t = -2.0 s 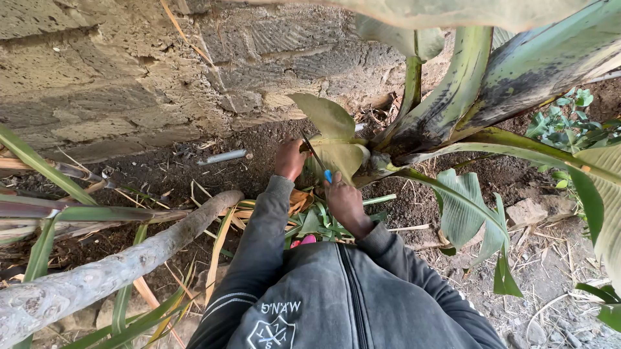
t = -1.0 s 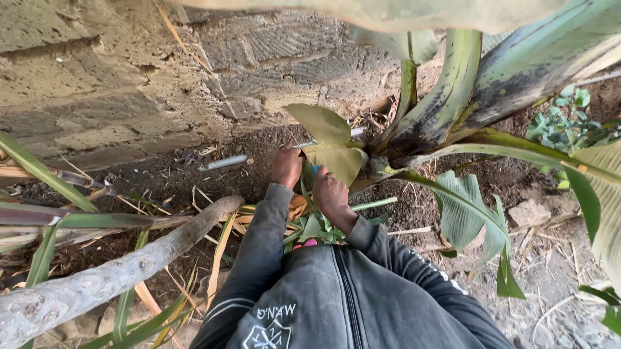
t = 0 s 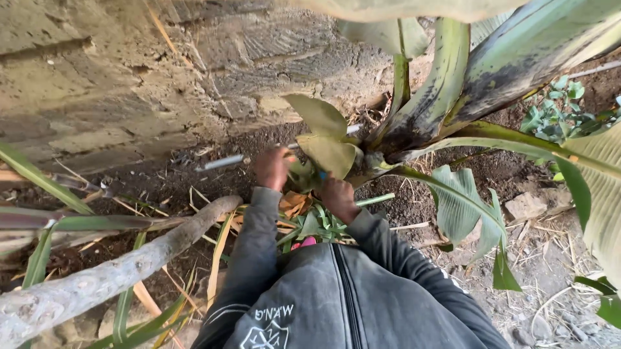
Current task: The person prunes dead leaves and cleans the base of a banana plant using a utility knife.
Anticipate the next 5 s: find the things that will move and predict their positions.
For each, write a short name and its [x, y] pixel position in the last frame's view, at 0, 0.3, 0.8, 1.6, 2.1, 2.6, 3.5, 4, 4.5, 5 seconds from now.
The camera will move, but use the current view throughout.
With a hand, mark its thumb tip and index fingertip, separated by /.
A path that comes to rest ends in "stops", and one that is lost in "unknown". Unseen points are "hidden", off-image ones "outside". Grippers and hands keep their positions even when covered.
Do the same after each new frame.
knife with blue handle: [321, 174] [333, 187] [351, 206] [332, 155] [323, 164] [317, 159] [337, 197] [342, 196] [344, 196] [353, 193]
green banana leaf strip: [300, 169] [271, 188] [325, 201] hidden hidden hidden hidden hidden hidden hidden
green banana leaf strip: hidden hidden hidden hidden hidden hidden [306, 174] [314, 198] hidden hidden
left hand: [292, 161]/[290, 153] [262, 170]/[259, 170] [310, 179]/[299, 171] [306, 142]/[303, 129] [310, 146]/[300, 137] [304, 148]/[298, 137] [301, 167]/[297, 159] [309, 163]/[302, 150] [305, 144]/[300, 133] [303, 145]/[301, 128]
right hand: [326, 185]/[331, 172] [350, 209]/[353, 209] [356, 209]/[364, 213] [337, 172]/[345, 176] [325, 177]/[336, 177] [323, 173]/[328, 169] [338, 204]/[347, 204] [344, 205]/[351, 208] [346, 205]/[352, 210] [358, 203]/[370, 207]

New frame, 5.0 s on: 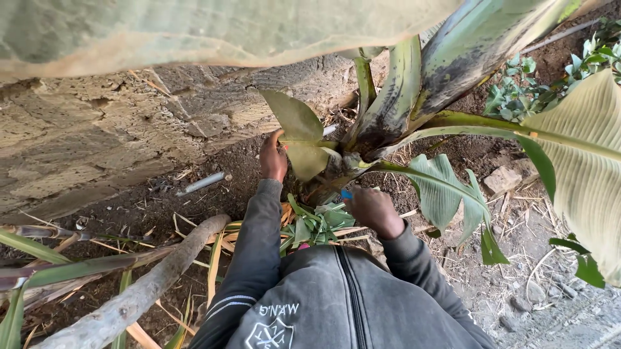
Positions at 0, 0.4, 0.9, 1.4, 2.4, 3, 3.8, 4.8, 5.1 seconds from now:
knife with blue handle: [339, 190] [328, 183] [309, 166] [304, 164] [338, 189] [345, 156] [313, 160] [328, 187] [339, 190]
long banana leaf strip: hidden hidden hidden hidden hidden hidden hidden [280, 155] [291, 170]
left hand: [283, 148]/[279, 131] [283, 151]/[279, 135] [291, 150]/[284, 136] [289, 151]/[282, 140] [294, 168]/[289, 158] [294, 137]/[291, 136] [295, 141]/[294, 144] [283, 157]/[282, 158] [294, 166]/[288, 169]
right hand: [345, 199]/[357, 200] [337, 192]/[348, 192] [315, 179]/[325, 181] [307, 174]/[316, 173] [341, 195]/[348, 196] [352, 172]/[361, 174] [317, 174]/[326, 173] [331, 196]/[337, 197] [340, 197]/[349, 200]

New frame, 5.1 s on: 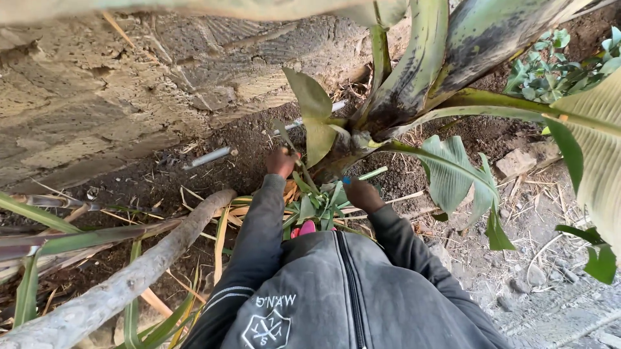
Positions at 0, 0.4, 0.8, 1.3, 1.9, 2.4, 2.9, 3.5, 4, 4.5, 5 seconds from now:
knife with blue handle: [343, 177] [357, 162] [333, 138] [324, 141] [320, 143] [334, 173] [350, 175] [350, 177] [355, 175] [348, 141] [335, 140]
small olive-green banana leaf: [316, 118] [316, 118] [318, 114] [317, 114] [318, 116] [323, 115] stops
long banana leaf strip: hidden hidden hidden hidden hidden [286, 138] [302, 141] hidden hidden hidden hidden
left hand: [298, 152]/[291, 154] [296, 131]/[280, 111] [309, 111]/[302, 113] [307, 116]/[303, 123] [312, 124]/[308, 126] [288, 142]/[288, 142] [310, 155]/[306, 150] [310, 147]/[308, 140] [309, 139]/[306, 128] [319, 115]/[313, 116] [319, 118]/[317, 122]
right hand: [344, 185]/[353, 187] [360, 173]/[369, 179] [337, 151]/[346, 154] [326, 155]/[336, 157] [319, 154]/[327, 150] [337, 183]/[341, 184] [350, 185]/[359, 191] [351, 185]/[360, 191] [357, 181]/[365, 191] [354, 156]/[360, 163] [337, 153]/[345, 156]

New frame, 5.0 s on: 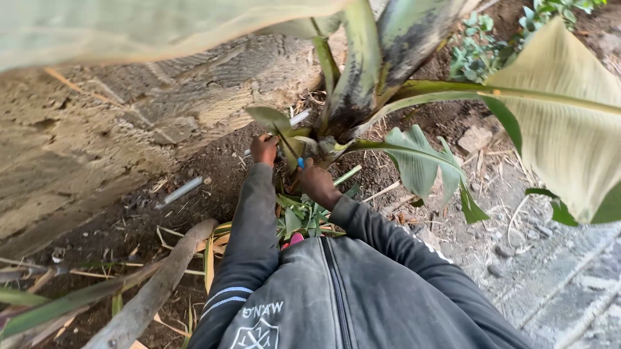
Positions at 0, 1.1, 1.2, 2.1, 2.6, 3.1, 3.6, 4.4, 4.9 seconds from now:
knife with blue handle: [295, 154] [289, 155] [290, 156] hidden hidden hidden hidden [304, 187] [309, 180]
small olive-green banana leaf: [282, 132] [285, 134] [285, 130] [298, 135] [298, 135] [298, 135] [298, 135] [281, 141] [274, 140]
long banana leaf strip: hidden hidden hidden [250, 140] [267, 180] [276, 182] hidden hidden hidden
left hand: [278, 136]/[276, 140] [273, 143]/[273, 145] [273, 142]/[273, 145] [245, 156]/[246, 157] [266, 189]/[263, 200] [277, 188]/[272, 196] [279, 152]/[260, 147] [260, 144]/[256, 141] [253, 142]/[248, 140]
right hand: [300, 167]/[309, 167] [294, 166]/[300, 163] [295, 168]/[301, 165] [304, 204]/[305, 203] [308, 205]/[309, 202] [308, 201]/[310, 199] [309, 203]/[311, 203] [308, 199]/[312, 204] [306, 189]/[312, 199]

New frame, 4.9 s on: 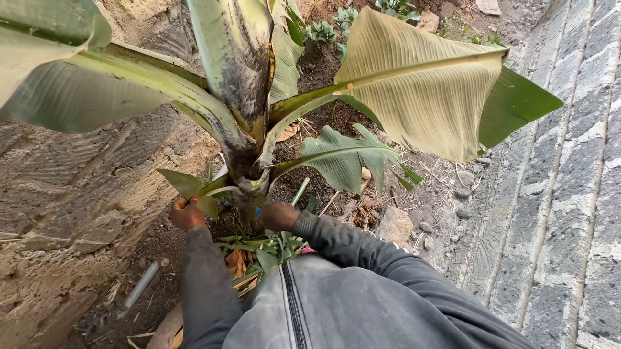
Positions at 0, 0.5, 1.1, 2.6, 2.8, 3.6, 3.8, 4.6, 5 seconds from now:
knife with blue handle: [256, 208] [255, 209] [255, 195] [248, 198] [247, 197] stops
small olive-green banana leaf: [196, 191] [196, 191] [202, 189] [203, 187] [205, 188] stops
left hand: [194, 197]/[188, 198] [196, 198]/[190, 200] [206, 194]/[201, 195] [210, 195]/[204, 195] [210, 196]/[204, 195] [205, 198]/[201, 198] stops
right hand: [256, 217]/[268, 223] [257, 217]/[267, 224] [260, 202]/[268, 201] [257, 206]/[261, 202] [256, 206]/[262, 204] [256, 201]/[265, 202] stops

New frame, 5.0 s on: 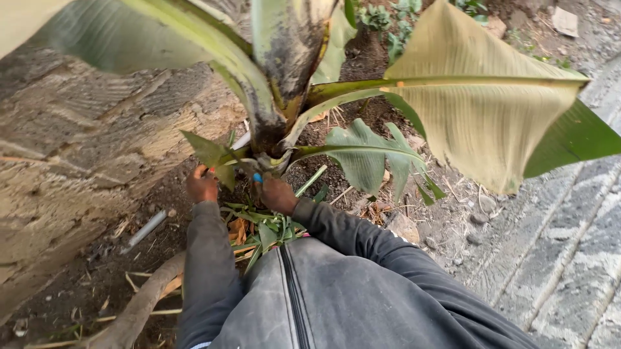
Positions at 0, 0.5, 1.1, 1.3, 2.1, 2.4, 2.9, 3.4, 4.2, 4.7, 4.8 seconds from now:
knife with blue handle: [252, 173] [255, 169] [243, 176] [244, 176] [270, 185] [276, 178] [255, 165] [250, 159] [277, 188] [279, 185] [279, 184]
small olive-green banana leaf: [214, 157] [225, 152] [228, 159] [227, 160] [233, 154] [228, 147] [233, 144] [232, 149] [244, 157] [235, 155] [234, 154]
left hand: [210, 172]/[204, 168] [221, 165]/[214, 162] [228, 166]/[226, 166] [230, 169]/[228, 166] [245, 189]/[239, 192] [227, 157]/[221, 159] [237, 154]/[235, 153] [236, 158]/[235, 158] [243, 182]/[239, 176] [247, 164]/[239, 161] [248, 159]/[237, 152]
right hand: [256, 182]/[265, 182] [260, 179]/[269, 177] [250, 187]/[258, 182] [252, 185]/[257, 173] [273, 191]/[283, 191] [282, 184]/[295, 190] [260, 177]/[271, 174] [255, 170]/[262, 164] [280, 195]/[288, 194] [282, 191]/[293, 191] [282, 190]/[293, 190]

